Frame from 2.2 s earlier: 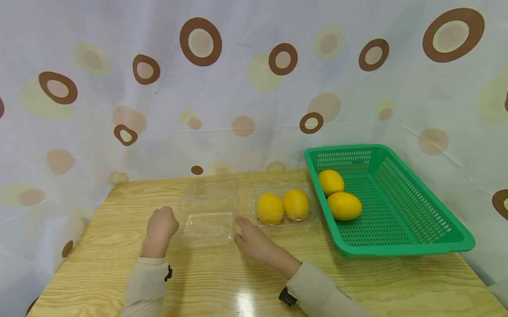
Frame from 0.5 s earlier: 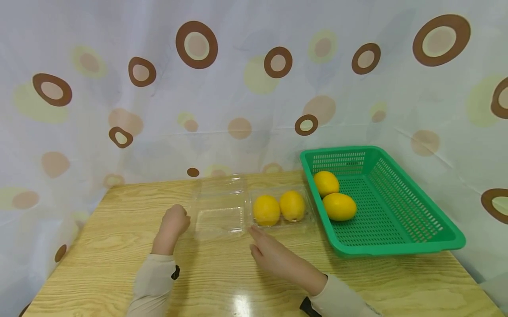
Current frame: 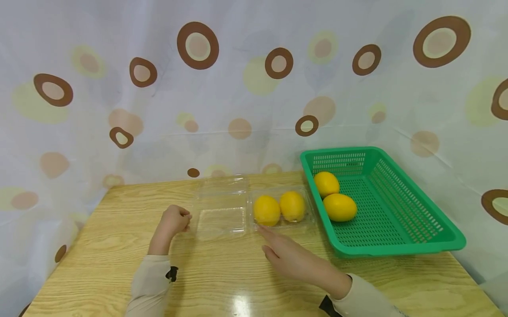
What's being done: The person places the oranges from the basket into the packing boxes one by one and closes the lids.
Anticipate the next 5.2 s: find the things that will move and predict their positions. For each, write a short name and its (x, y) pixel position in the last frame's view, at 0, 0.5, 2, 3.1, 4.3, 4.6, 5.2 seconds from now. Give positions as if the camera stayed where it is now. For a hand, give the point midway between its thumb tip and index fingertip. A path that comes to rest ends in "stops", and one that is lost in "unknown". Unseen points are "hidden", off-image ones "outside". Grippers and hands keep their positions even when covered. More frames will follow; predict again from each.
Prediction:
right hand: (266, 233) (277, 216) (330, 196) (335, 211) (337, 208) (337, 204) (336, 196)

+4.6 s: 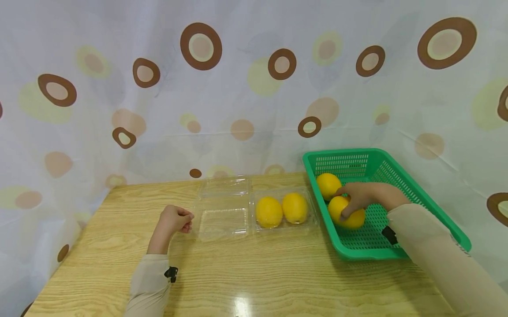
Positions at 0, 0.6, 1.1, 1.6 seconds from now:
orange: (347, 213) (346, 204) (344, 196) (332, 185)
right hand: (340, 206) (338, 198) (336, 190) (325, 180)

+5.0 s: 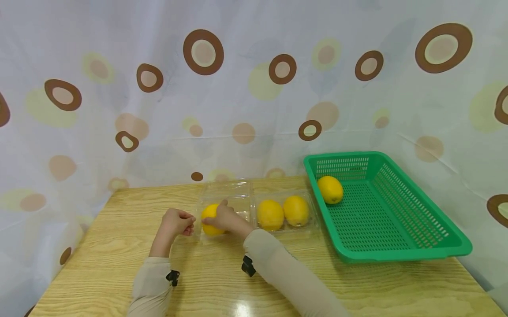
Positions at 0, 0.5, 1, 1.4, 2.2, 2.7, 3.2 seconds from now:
right hand: (222, 209) (220, 210) (222, 210) (223, 209) (227, 212) (251, 187) (283, 163)

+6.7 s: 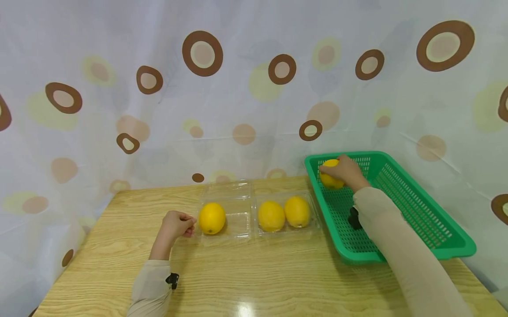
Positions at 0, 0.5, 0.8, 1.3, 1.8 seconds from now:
orange: (333, 174) (324, 166) (313, 161) (280, 167) (252, 187)
right hand: (332, 164) (324, 156) (313, 151) (282, 158) (255, 177)

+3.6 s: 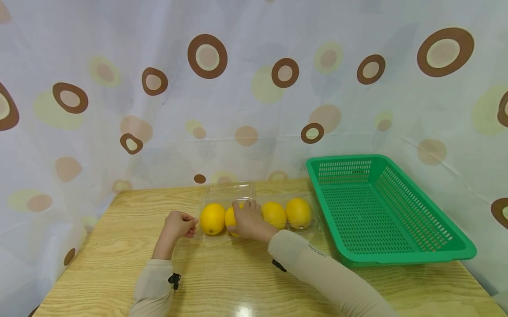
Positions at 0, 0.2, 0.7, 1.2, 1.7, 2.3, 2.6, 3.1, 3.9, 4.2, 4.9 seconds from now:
left hand: (206, 220) (205, 220) (206, 220) (205, 209) (209, 197) (209, 197) (208, 195) (205, 188) (197, 183) (202, 193) (204, 207)
right hand: (236, 214) (237, 213) (240, 210) (251, 198) (256, 195) (255, 201) (258, 193) (261, 174) (254, 180) (253, 194) (254, 212)

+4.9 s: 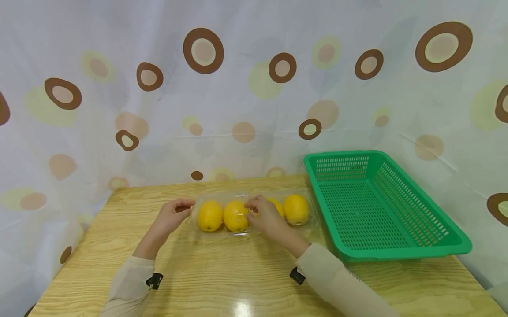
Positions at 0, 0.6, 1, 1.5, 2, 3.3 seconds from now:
left hand: (201, 204) (201, 213) (199, 218) (199, 225) (199, 232) (200, 233)
right hand: (251, 209) (252, 220) (252, 222) stops

